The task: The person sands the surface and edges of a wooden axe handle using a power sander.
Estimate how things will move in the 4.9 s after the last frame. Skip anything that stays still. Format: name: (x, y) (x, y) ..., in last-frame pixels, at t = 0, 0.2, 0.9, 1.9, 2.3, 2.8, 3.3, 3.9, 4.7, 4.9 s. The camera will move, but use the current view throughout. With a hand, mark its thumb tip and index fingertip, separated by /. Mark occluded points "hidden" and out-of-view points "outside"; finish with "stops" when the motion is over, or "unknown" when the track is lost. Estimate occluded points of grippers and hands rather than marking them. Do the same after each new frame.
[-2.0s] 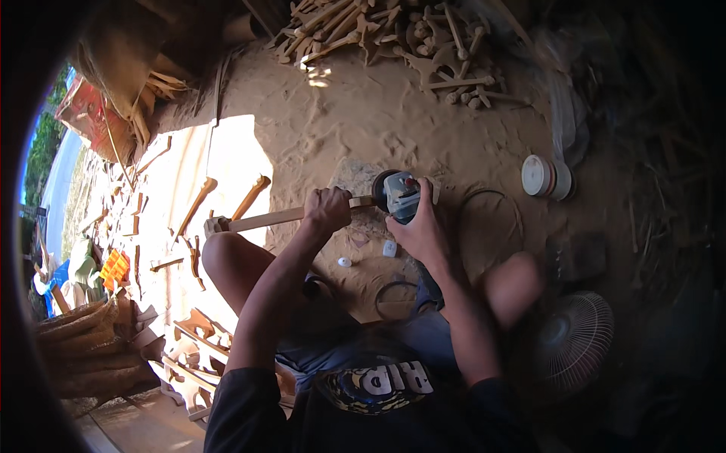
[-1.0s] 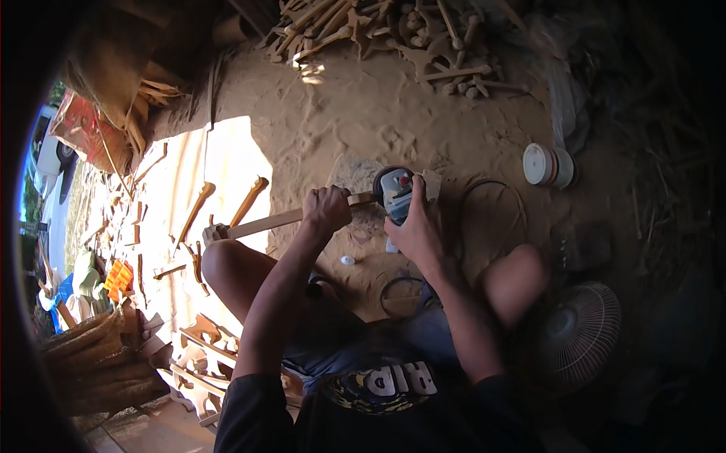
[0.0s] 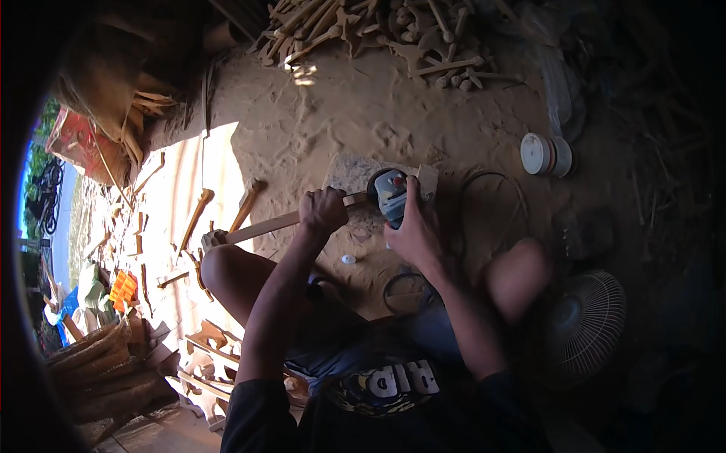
wooden axe: (315, 212) (316, 211) (305, 198) (230, 145) (262, 139) (351, 164) (508, 170) hidden hidden hidden
teal angle-grinder sander: (392, 200) (394, 198) (425, 190) (387, 200) stops
left hand: (338, 211)/(339, 202) (338, 211)/(339, 202) (330, 185)/(333, 180) (227, 130)/(237, 143) (235, 129)/(238, 137) (342, 151)/(341, 148) (534, 147)/(521, 150) (698, 219)/(686, 220) (614, 94)/(608, 97) (625, 109)/(619, 113)
right hand: (388, 222)/(413, 176) (388, 223)/(414, 177) (409, 204)/(437, 172) (378, 231)/(404, 207) (314, 226)/(325, 208) (374, 198)/(382, 196) (487, 130)/(477, 129) unknown

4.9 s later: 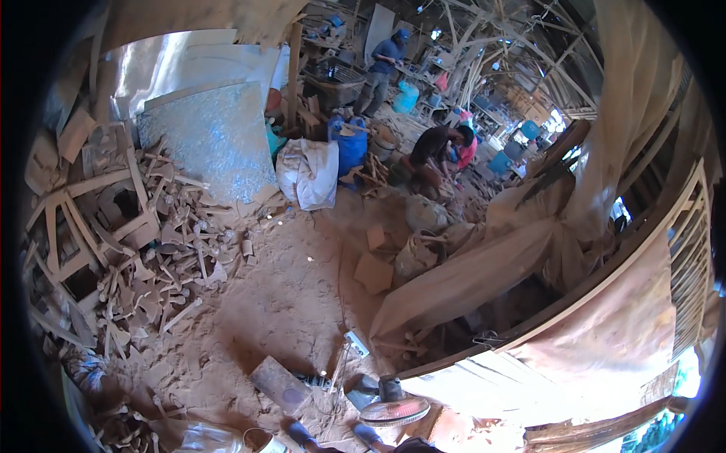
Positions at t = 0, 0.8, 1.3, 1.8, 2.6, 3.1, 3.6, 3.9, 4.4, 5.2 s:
left hand: outside outside (320, 448)/(319, 449) (447, 434)/(444, 435) outside outside outside outside outside outside
right hand: (372, 421)/(375, 417) (386, 444)/(386, 444) outside outside outside outside outside outside outside outside

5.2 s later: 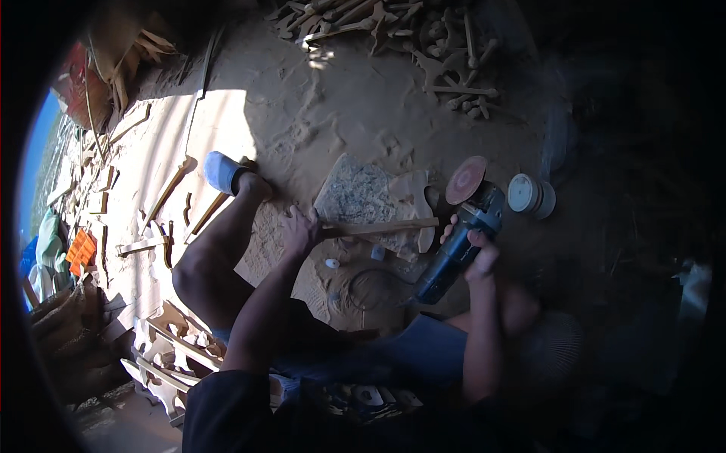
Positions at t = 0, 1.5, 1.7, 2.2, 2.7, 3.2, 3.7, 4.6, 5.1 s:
wooden axe: (380, 228) (398, 222) (402, 225) (381, 233) (401, 229) (389, 229) (386, 230) (380, 224) (395, 216)
teal angle-grinder sander: (463, 240) (365, 243) (363, 245) (398, 237) (380, 248) (441, 224) (436, 225) (451, 211) (489, 217)
left hand: (328, 225)/(313, 217) (325, 243)/(329, 254) (332, 239)/(335, 255) (336, 244)/(334, 254) (337, 243)/(332, 256) (334, 247)/(326, 256) (325, 241)/(326, 255) (328, 248)/(320, 253) (346, 258)/(352, 242)
right hand: (476, 230)/(462, 211) (363, 259)/(384, 224) (364, 261)/(383, 225) (394, 251)/(415, 224) (383, 265)/(401, 235) (435, 235)/(458, 219) (430, 240)/(454, 219) (442, 222)/(470, 205) (479, 219)/(507, 215)

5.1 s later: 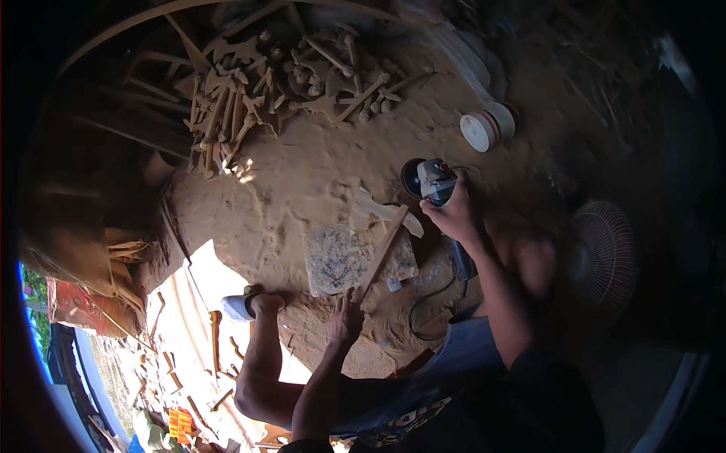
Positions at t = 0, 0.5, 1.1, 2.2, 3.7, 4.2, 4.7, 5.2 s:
wooden axe: (383, 249) (364, 242) (370, 252) (363, 260) (367, 265) (362, 267) (367, 256) (363, 261)
teal angle-grinder sander: (440, 195) (447, 190) (358, 288) (357, 275) (383, 233) (377, 235) (390, 209) (382, 221)
left hand: (370, 308)/(364, 294) (325, 300)/(339, 301) (349, 312)/(352, 321) (334, 309)/(349, 319) (340, 310)/(347, 320) (332, 308)/(345, 319) stops
right hand: (433, 204)/(458, 177) (421, 195)/(447, 166) (366, 301)/(358, 260) (366, 289)/(359, 252) (385, 245)/(386, 209) (380, 248)/(382, 211) (388, 220)/(396, 191) (382, 232)/(389, 199)

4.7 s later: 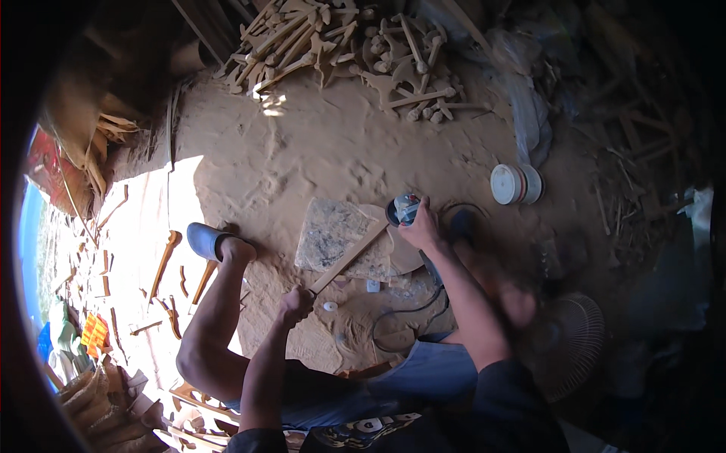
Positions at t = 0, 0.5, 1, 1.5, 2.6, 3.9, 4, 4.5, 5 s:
wooden axe: (358, 247) (352, 249) (341, 233) (356, 234) (338, 289) stops
teal angle-grinder sander: (408, 214) (395, 221) (420, 221) (484, 257) (378, 276) (358, 250) (359, 251) (371, 277) (367, 278)
left hand: (303, 288)/(309, 302) (300, 285)/(307, 300) (299, 282)/(302, 292) (345, 295)/(335, 280) (357, 304)/(353, 299) stops
right hand: (402, 224)/(421, 201) (390, 233)/(410, 203) (408, 213)/(432, 194) (515, 228)/(493, 212) (366, 295)/(391, 249) (344, 266)/(371, 220) (347, 268)/(373, 222) (361, 299)/(384, 251) (358, 297)/(380, 248)

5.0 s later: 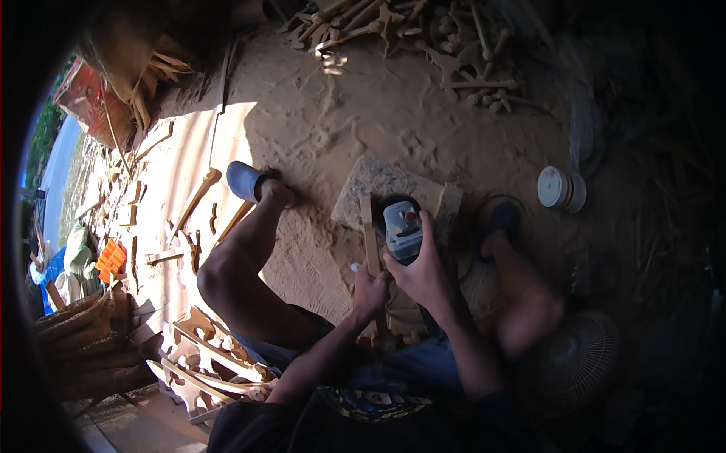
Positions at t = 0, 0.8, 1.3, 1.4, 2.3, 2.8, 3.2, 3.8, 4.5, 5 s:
wooden axe: (371, 246) (364, 235) (292, 167) (332, 181) (313, 174) (313, 172) (316, 173) (311, 174) stops
teal angle-grinder sander: (405, 238) (459, 207) (514, 218) (518, 221) (400, 249) (390, 248) (383, 238) (394, 254) (389, 247) (379, 227)
left hand: (388, 271)/(387, 261) (380, 257)/(378, 248) (297, 150)/(297, 136) (325, 166)/(330, 165) (299, 142)/(313, 153) (302, 143)/(315, 154) (306, 144)/(317, 157) (297, 145)/(311, 156) stops
right hand: (391, 256)/(424, 211) (435, 215)/(477, 182) (495, 219)/(537, 201) (499, 221)/(541, 202) (387, 267)/(417, 219) (377, 267)/(404, 219) (373, 258)/(398, 209) (385, 272)/(409, 225) (381, 266)/(404, 218) (369, 248)/(393, 198)

